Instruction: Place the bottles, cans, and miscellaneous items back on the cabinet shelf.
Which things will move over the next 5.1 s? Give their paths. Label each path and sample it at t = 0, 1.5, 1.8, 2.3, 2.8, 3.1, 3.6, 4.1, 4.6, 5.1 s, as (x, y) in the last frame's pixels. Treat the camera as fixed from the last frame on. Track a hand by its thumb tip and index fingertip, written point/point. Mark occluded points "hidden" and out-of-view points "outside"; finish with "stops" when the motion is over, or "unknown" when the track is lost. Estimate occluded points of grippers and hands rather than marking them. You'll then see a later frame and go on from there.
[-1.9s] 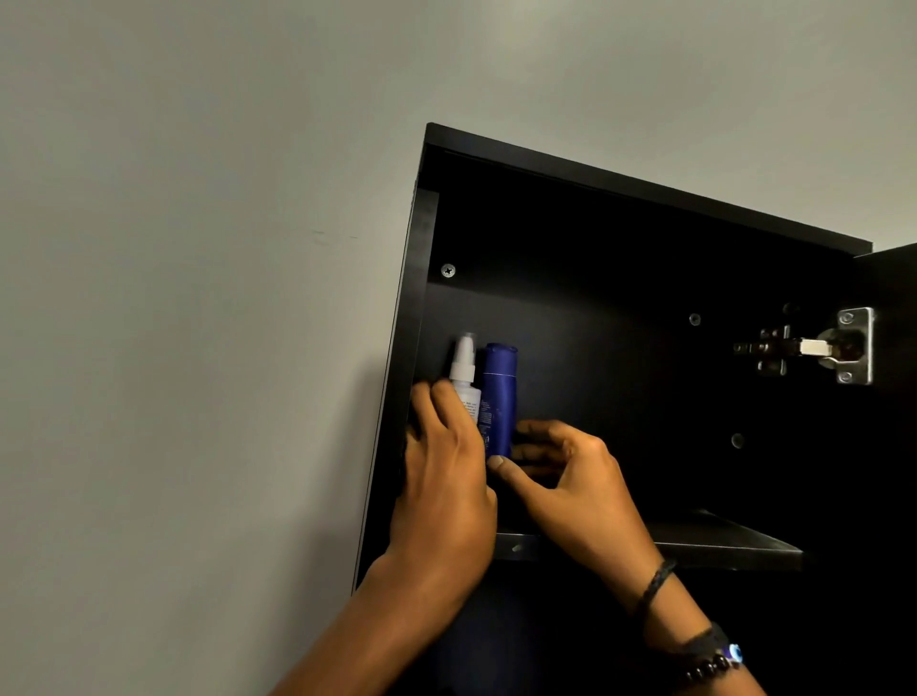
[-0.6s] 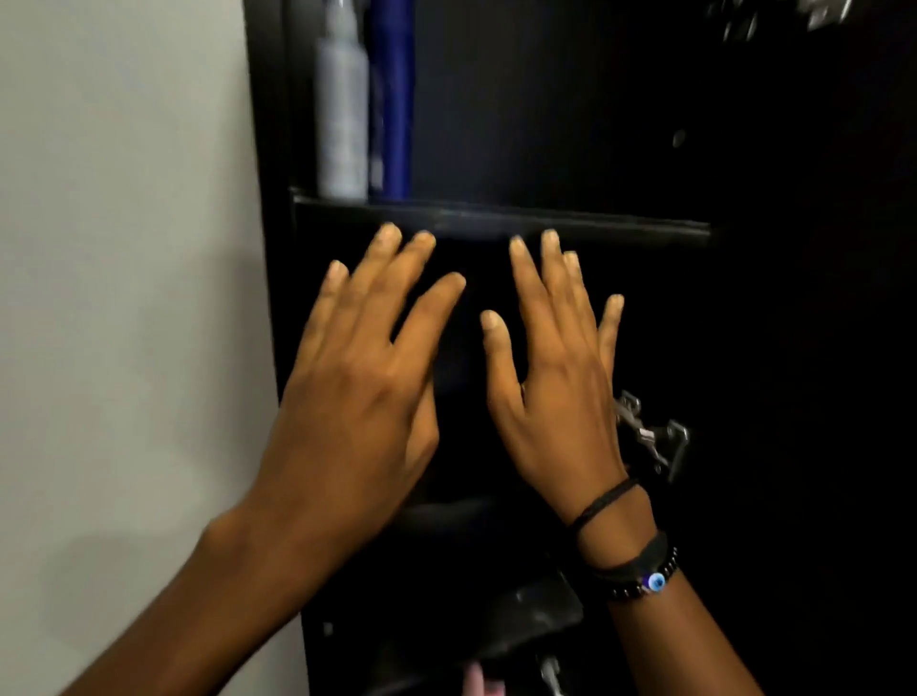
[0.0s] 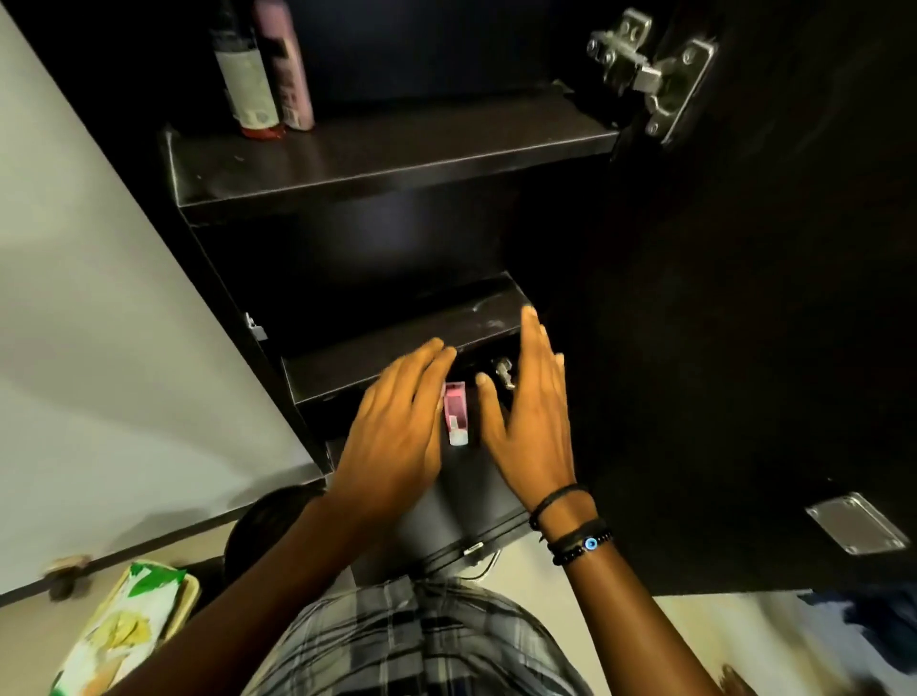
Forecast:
small orange-capped bottle: hidden (481, 433) (429, 408) (382, 371) (337, 335) (310, 314) (303, 319) stops
dark nail polish with pale cap: hidden (507, 444) (471, 404) (373, 306) (350, 315) (342, 318) (326, 320) stops
left hand: (432, 410)/(445, 352) (478, 442)/(478, 425) (436, 410)/(433, 396) (345, 326)/(344, 306) (321, 334)/(322, 323) (325, 334)/(313, 326) (324, 346)/(305, 331) (323, 348)/(308, 339) (333, 381)/(290, 342) (434, 464)/(424, 434)
right hand: (484, 374)/(527, 310) (510, 444)/(504, 437) (470, 404)/(467, 385) (375, 307)/(366, 275) (357, 328)/(352, 304) (352, 334)/(347, 318) (335, 340)/(335, 326) (339, 350)/(334, 328) (359, 363)/(356, 330) (522, 462)/(524, 425)

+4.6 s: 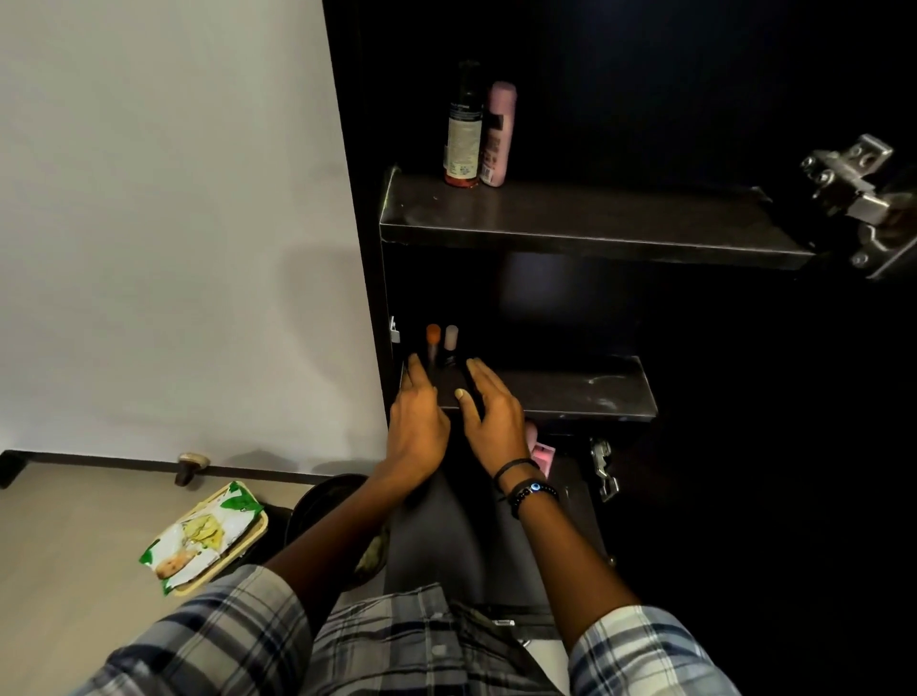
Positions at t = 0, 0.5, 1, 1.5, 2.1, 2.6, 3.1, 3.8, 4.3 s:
small black-capped bottle with white label: hidden hidden (588, 559) (525, 441) (496, 350) (474, 355) stops
peach oval bottle: (530, 435) (530, 435) (530, 435) (530, 435) (530, 435) (530, 435) (530, 435) (507, 449) (545, 384)
left hand: (435, 398)/(413, 351) (494, 514)/(496, 481) (492, 538)/(488, 508) (523, 462)/(512, 431) (463, 398)/(452, 374) (447, 430)/(445, 407) (451, 417)/(444, 397) (449, 419)/(446, 401) (480, 392)/(466, 398)
right hand: (462, 391)/(471, 360) (586, 557)/(601, 519) (599, 559)/(591, 547) (533, 435)/(548, 408) (486, 353)/(497, 361) (468, 358)/(478, 353) (514, 480)/(527, 476) (492, 453)/(508, 446) (517, 392)/(552, 371)

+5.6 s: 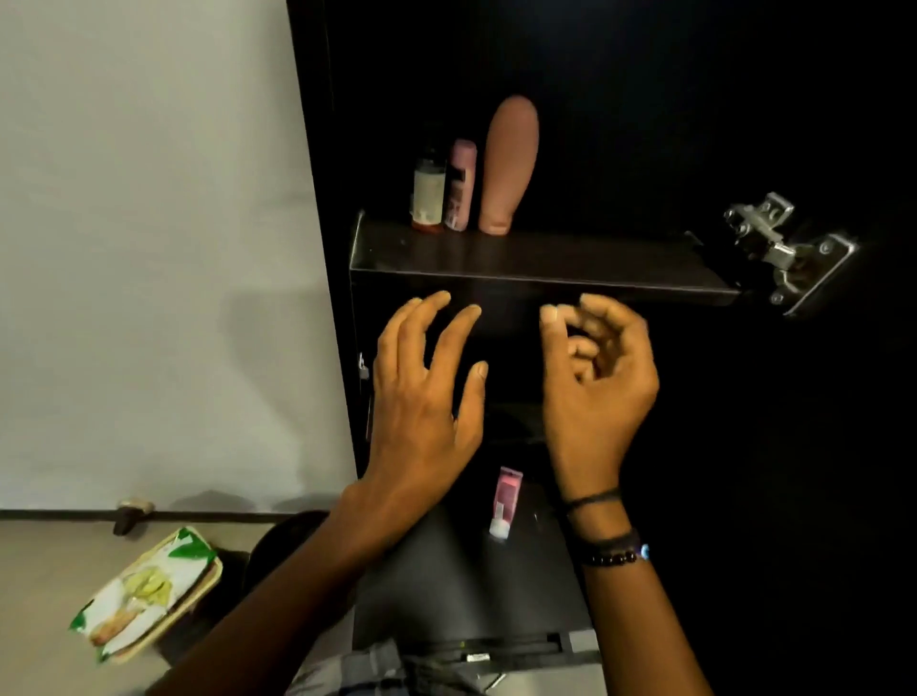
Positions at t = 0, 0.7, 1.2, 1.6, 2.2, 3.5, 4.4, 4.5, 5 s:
pink tube with white cap: (506, 502) (508, 498) (491, 523) (544, 450) (506, 385) (500, 398) (500, 398) (500, 398) hidden
black cabinet door with mirror: (802, 481) (802, 481) (802, 481) (802, 481) (802, 481) outside (830, 620) (728, 586) (412, 345)
left hand: (477, 361)/(467, 305) (469, 503)/(466, 456) (445, 511)/(446, 469) (440, 466)/(447, 447) (414, 434)/(428, 408) outside/(542, 658) outside/(462, 668) outside/(423, 638) (293, 556)/(330, 498)
right hand: (556, 314)/(581, 307) (492, 513)/(514, 531) (472, 531)/(474, 538) (530, 462)/(520, 470) (484, 387)/(492, 405) outside outside outside (352, 557)/(343, 583)

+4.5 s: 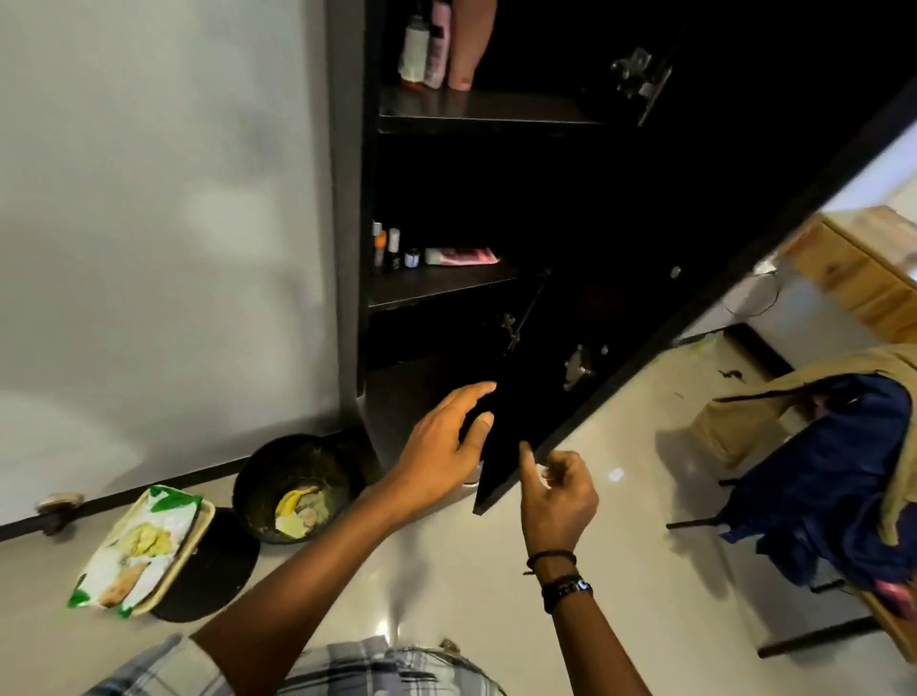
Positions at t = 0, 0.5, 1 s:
black cabinet door with mirror: (688, 201) (559, 154) (538, 124)
left hand: (489, 415)/(494, 377) (387, 357)/(397, 315) (323, 322)/(323, 287)
right hand: (525, 447)/(539, 468) (408, 372)/(407, 392) (365, 324)/(388, 340)

